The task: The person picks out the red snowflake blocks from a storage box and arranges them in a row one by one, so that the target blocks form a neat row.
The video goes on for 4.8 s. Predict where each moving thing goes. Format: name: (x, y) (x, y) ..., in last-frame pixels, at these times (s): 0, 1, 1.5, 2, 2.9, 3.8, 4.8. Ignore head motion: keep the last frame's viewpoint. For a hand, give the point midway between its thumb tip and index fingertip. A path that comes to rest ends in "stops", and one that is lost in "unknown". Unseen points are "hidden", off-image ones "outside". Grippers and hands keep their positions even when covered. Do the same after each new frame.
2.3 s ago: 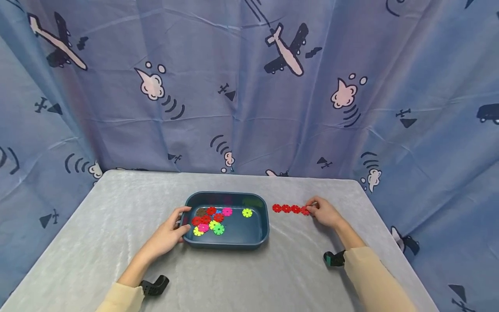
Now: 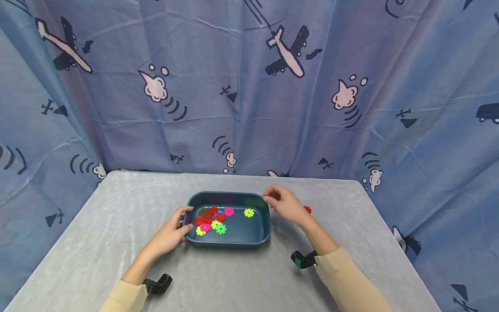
right hand: (273, 198) (228, 207) (229, 215) (229, 217) (231, 215) (227, 216) (236, 214)

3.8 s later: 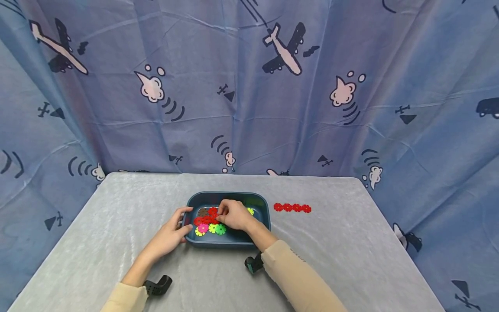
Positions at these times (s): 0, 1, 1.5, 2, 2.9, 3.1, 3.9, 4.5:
red snowflake block: (216, 218) (224, 216) (237, 208) (263, 200) (313, 204) (316, 209) stops
right hand: (227, 216) (235, 213) (249, 205) (274, 198) (323, 200) (326, 204) (325, 204) (310, 189)

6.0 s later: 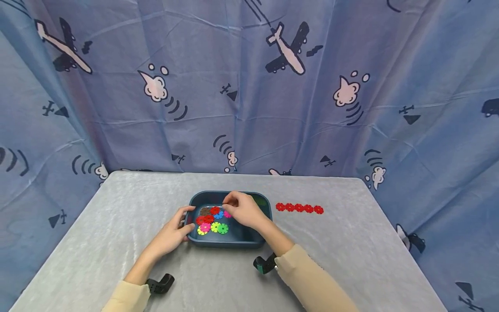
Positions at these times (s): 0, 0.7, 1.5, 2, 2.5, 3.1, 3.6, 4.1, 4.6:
red snowflake block: (208, 219) (208, 219) (208, 219) (209, 221) (210, 220) (210, 219) (213, 217) (228, 215) (259, 208)
right hand: (232, 205) (218, 216) (218, 218) (219, 220) (220, 219) (220, 218) (223, 216) (239, 213) (270, 208)

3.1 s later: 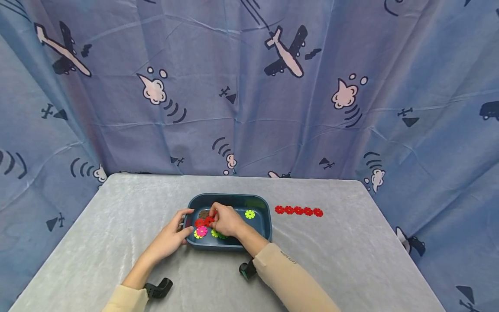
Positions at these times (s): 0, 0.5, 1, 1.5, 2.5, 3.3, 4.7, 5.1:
red snowflake block: (209, 222) (212, 220) (227, 218) (258, 211) (320, 208) (328, 213) stops
right hand: (219, 221) (222, 219) (238, 215) (269, 210) (331, 207) (339, 211) stops

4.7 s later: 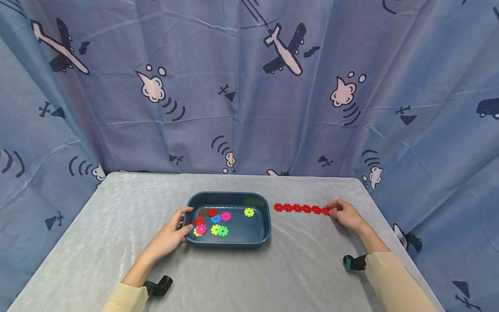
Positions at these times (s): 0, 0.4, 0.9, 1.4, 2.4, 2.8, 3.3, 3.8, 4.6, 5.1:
right hand: (337, 209) (337, 208) (329, 201) (300, 194) (241, 195) (225, 202) (222, 208) (221, 213) stops

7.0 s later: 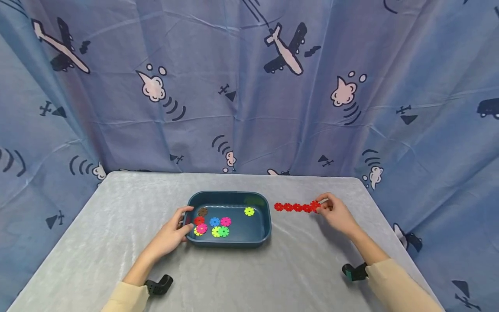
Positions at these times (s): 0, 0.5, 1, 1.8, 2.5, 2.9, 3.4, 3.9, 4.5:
red snowflake block: (315, 205) (337, 208) stops
right hand: (324, 204) (347, 207) (346, 209) (347, 209) (304, 200) (273, 198) (237, 203) (216, 207) (208, 217)

